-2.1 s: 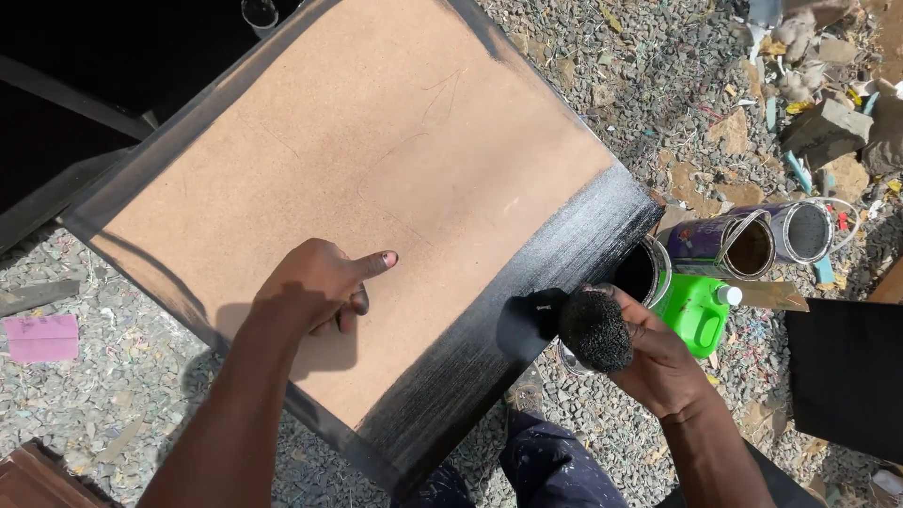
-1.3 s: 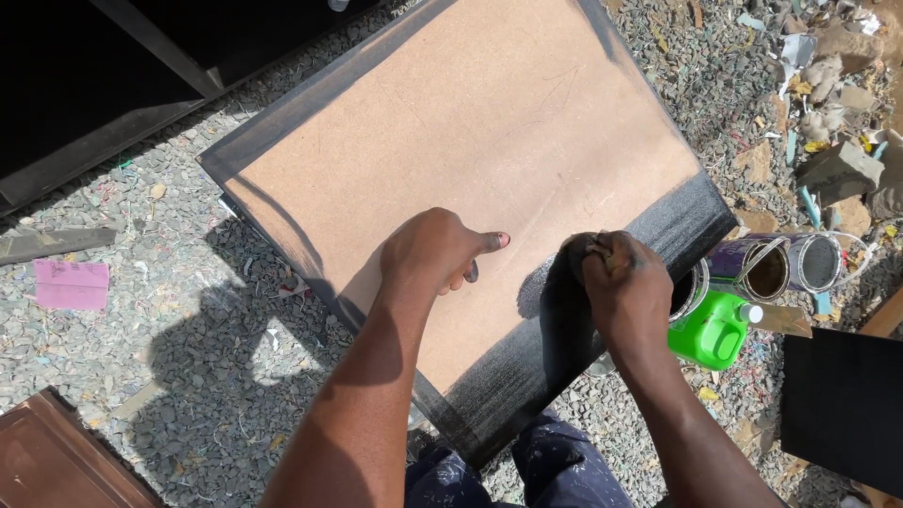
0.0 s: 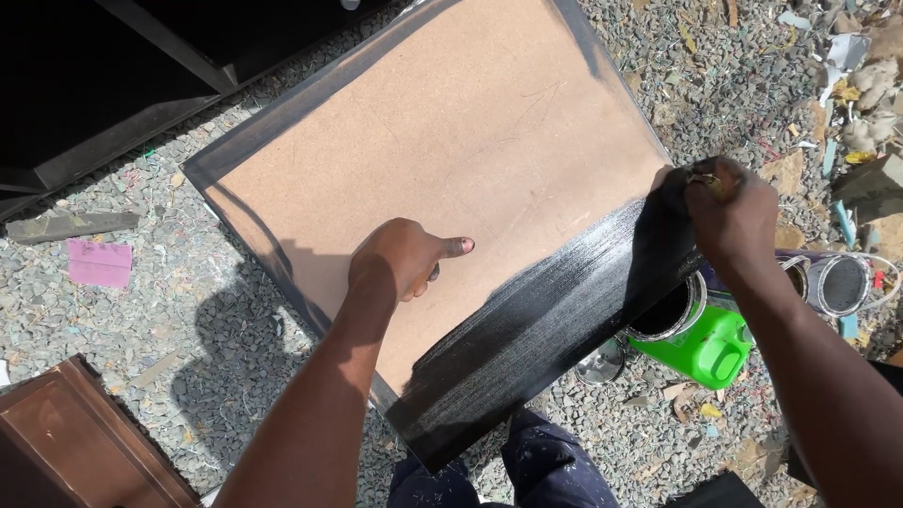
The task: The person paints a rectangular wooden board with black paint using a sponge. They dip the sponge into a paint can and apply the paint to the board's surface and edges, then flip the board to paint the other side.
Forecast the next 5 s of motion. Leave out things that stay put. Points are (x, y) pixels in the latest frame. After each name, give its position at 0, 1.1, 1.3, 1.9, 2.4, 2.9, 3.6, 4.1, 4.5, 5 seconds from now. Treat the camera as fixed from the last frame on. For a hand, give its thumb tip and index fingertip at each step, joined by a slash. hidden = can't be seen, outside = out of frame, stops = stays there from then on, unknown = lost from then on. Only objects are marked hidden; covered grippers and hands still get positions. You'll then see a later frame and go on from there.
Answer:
black paint-soaked sponge: (694, 186) (438, 322) (389, 366) (523, 256) (490, 425) hidden hidden (638, 313) (636, 312) (719, 333)
left hand: (477, 244)/(424, 274) (475, 244)/(425, 277) (470, 241)/(418, 276) (461, 215)/(424, 279) (453, 223)/(431, 284) (680, 405)/(666, 403) (630, 403)/(608, 404) (627, 410)/(622, 416) (618, 417)/(616, 418) (483, 381)/(494, 400)
right hand: (686, 200)/(683, 193) (446, 333)/(451, 337) (385, 390)/(379, 383) (524, 262)/(535, 261) (494, 433)/(498, 404) (636, 302)/(636, 305) (641, 287)/(643, 296) (634, 288)/(629, 293) (654, 294)/(651, 298) (732, 323)/(698, 299)

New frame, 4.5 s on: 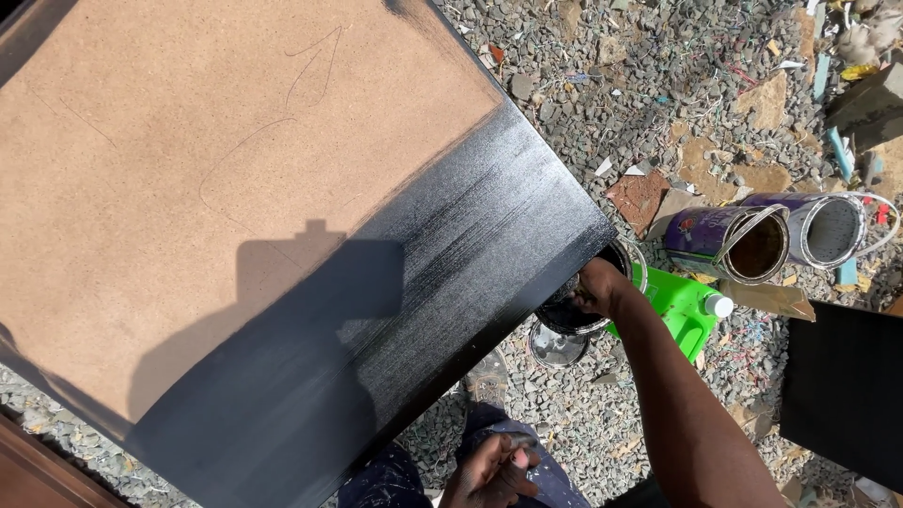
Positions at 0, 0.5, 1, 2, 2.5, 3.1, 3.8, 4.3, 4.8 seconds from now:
black paint-soaked sponge: (576, 296) (616, 347) (296, 237) (194, 371) (533, 76) (356, 202) (307, 201) (84, 399) (433, 69)
left hand: (519, 446)/(532, 437) (283, 451)/(308, 470) (85, 235)/(78, 320) (118, 227)/(80, 304) (142, 263)/(149, 253) (135, 234)/(27, 318) (100, 199)/(18, 310) (90, 189)/(42, 303) (79, 192)/outside
right hand: (595, 273)/(593, 279) (629, 334)/(594, 301) (288, 259)/(305, 242) (206, 382)/(231, 369) (527, 88)/(529, 82) (365, 230)/(368, 220) (322, 218)/(322, 223) (78, 436)/(70, 414) (446, 68)/(446, 66)

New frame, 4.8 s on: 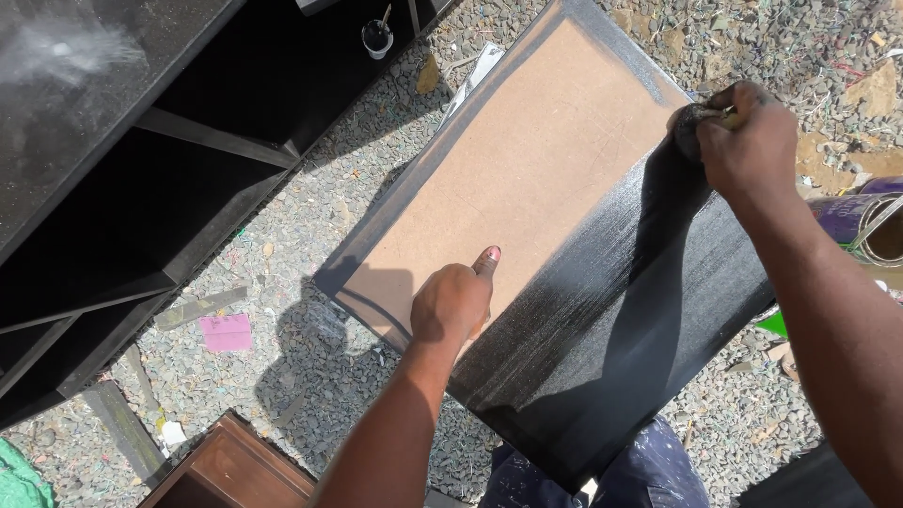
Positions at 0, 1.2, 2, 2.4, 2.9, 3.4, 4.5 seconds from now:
black paint-soaked sponge: (697, 130) (751, 280) (737, 286) (731, 288) (740, 289) (830, 294) (567, 212)
left hand: (493, 244)/(480, 321) (791, 394)/(781, 390) (750, 391)/(720, 386) (750, 400)/(724, 386) (752, 399)/(736, 394) (783, 430)/(749, 446) (459, 230)/(429, 283)
right hand: (714, 130)/(706, 126) (755, 276)/(754, 284) (716, 269)/(710, 272) (730, 273)/(724, 276) (731, 265)/(728, 270) (834, 280)/(804, 273) (547, 240)/(551, 220)

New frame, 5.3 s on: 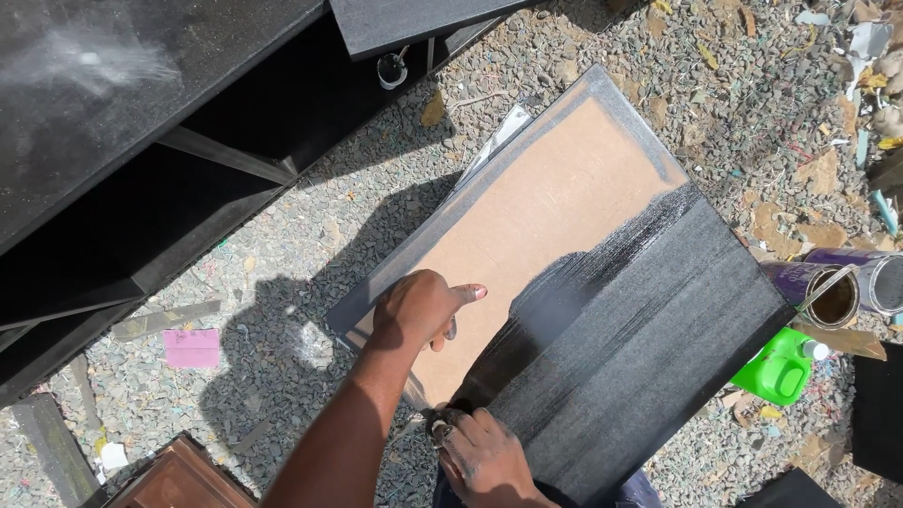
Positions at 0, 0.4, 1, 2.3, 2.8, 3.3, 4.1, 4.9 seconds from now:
black paint-soaked sponge: (444, 425) (631, 230) (633, 228) (692, 156) (520, 280) (399, 373) (754, 378) hidden
left hand: (485, 288)/(448, 336) (484, 288)/(446, 332) (479, 289)/(438, 336) (464, 269)/(439, 337) (461, 271)/(439, 334) (424, 222)/(412, 296) (746, 442)/(748, 475) (749, 430)/(721, 423)
right hand: (455, 433)/(459, 421) (628, 242)/(632, 240) (629, 241)/(627, 233) (688, 156)/(685, 155) (531, 293)/(536, 283) (421, 391)/(427, 385) (761, 373)/(757, 379) (701, 330)/(683, 335)

